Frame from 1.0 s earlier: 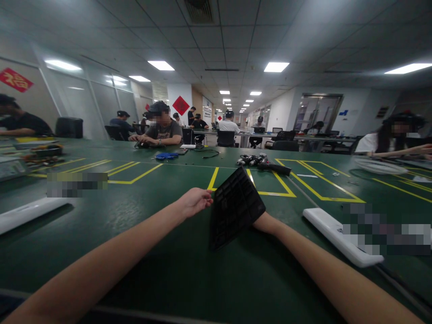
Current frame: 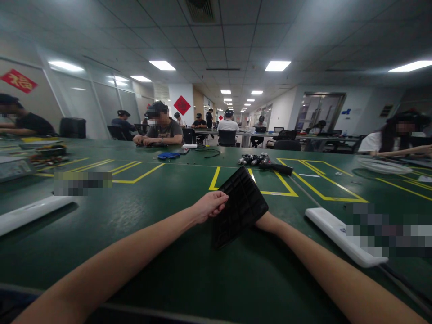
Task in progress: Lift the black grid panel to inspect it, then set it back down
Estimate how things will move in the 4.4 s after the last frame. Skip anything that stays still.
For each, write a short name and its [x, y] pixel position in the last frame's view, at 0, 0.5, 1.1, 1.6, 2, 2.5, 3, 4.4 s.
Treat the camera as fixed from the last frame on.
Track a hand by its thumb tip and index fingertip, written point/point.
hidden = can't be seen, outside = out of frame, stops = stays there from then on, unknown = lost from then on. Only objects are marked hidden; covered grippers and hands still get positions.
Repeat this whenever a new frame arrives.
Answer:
black grid panel: [238, 207] [237, 208] [238, 207] [238, 208] [239, 208] [228, 190] [153, 186] [151, 186]
small black plastic bracket: hidden hidden hidden hidden hidden [252, 198] [277, 196] [278, 195]
left hand: [230, 197]/[224, 202] [226, 198]/[223, 204] [228, 198]/[223, 207] [225, 202]/[225, 202] [227, 207]/[225, 198] [215, 194]/[211, 189] [159, 186]/[146, 188] [216, 197]/[208, 194]
right hand: [237, 211]/[226, 200] [236, 212]/[227, 199] [237, 212]/[228, 198] [237, 211]/[227, 199] [237, 212]/[227, 200] [244, 203]/[240, 192] [275, 197]/[281, 198] [273, 197]/[276, 195]

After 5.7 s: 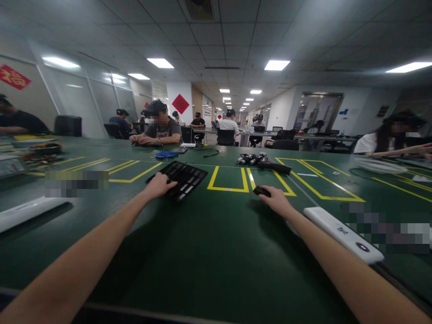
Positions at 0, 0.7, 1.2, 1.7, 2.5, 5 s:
black grid panel: [179, 181] [242, 210] [239, 210] [236, 210] [234, 212] [146, 187]
small black plastic bracket: [263, 192] hidden hidden hidden hidden [279, 195]
left hand: [177, 184]/[169, 186] [232, 210]/[232, 201] [210, 197]/[210, 194] [220, 202]/[223, 199] [221, 207]/[224, 206] [152, 179]/[149, 183]
right hand: [260, 196]/[260, 188] [237, 214]/[233, 199] unknown

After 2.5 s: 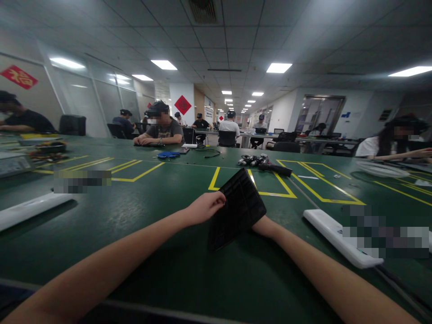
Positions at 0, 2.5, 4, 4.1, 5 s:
black grid panel: [236, 210] [152, 185] stops
left hand: [224, 206]/[226, 204] [158, 178]/[155, 181] [200, 192]/[192, 188] [197, 193]/[190, 191] [158, 184]/[150, 186]
right hand: [235, 213]/[228, 201] [273, 195]/[280, 190] [278, 194]/[283, 197] stops

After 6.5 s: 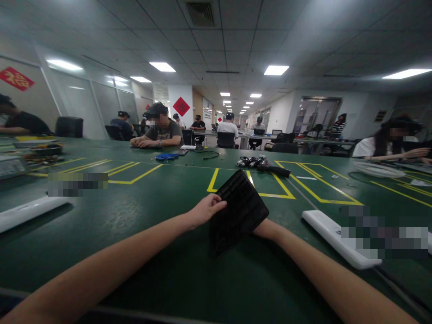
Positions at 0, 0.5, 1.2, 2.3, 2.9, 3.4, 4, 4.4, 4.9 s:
black grid panel: [239, 211] [238, 212] [238, 213] [239, 211] [239, 211] [238, 212] [239, 212] [217, 186] [164, 187]
small black plastic bracket: hidden hidden hidden hidden hidden hidden hidden [254, 193] [278, 198]
left hand: [224, 206]/[223, 202] [221, 204]/[218, 207] [219, 213]/[223, 214] [228, 204]/[224, 209] [226, 207]/[226, 205] [225, 209]/[225, 208] [229, 216]/[228, 203] [208, 191]/[203, 189] [167, 185]/[156, 188]
right hand: [235, 218]/[224, 208] [234, 219]/[223, 206] [234, 220]/[222, 207] [237, 217]/[227, 209] [236, 217]/[226, 208] [235, 218]/[226, 209] [236, 220]/[224, 207] [253, 199]/[251, 191] [272, 197]/[279, 195]

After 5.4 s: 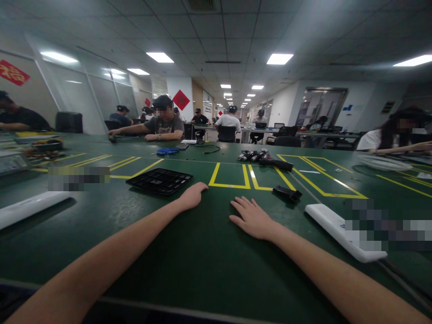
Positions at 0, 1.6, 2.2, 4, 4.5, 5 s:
black grid panel: [160, 181] [160, 181] [172, 181] [242, 206] [239, 207] [236, 208]
small black plastic bracket: [286, 193] [280, 192] [263, 190] hidden hidden hidden
left hand: [200, 191]/[209, 189] [158, 167]/[158, 170] [171, 183]/[162, 186] [226, 203]/[224, 201] [225, 200]/[219, 203] [221, 200]/[218, 204]
right hand: [230, 217]/[230, 201] [278, 195]/[282, 193] [265, 195]/[263, 186] unknown

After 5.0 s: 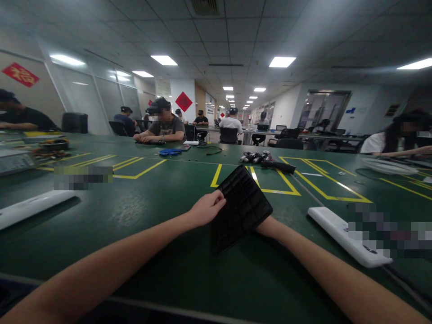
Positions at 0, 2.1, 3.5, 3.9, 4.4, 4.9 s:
black grid panel: [241, 208] hidden [159, 184] [159, 184] [161, 182] [184, 186]
small black plastic bracket: hidden [284, 193] [282, 194] [282, 194] [283, 194] [273, 193]
right hand: [237, 211]/[227, 200] [283, 195]/[284, 193] [281, 196]/[284, 195] [283, 197]/[286, 195] [283, 196]/[285, 194] [273, 195]/[274, 189]

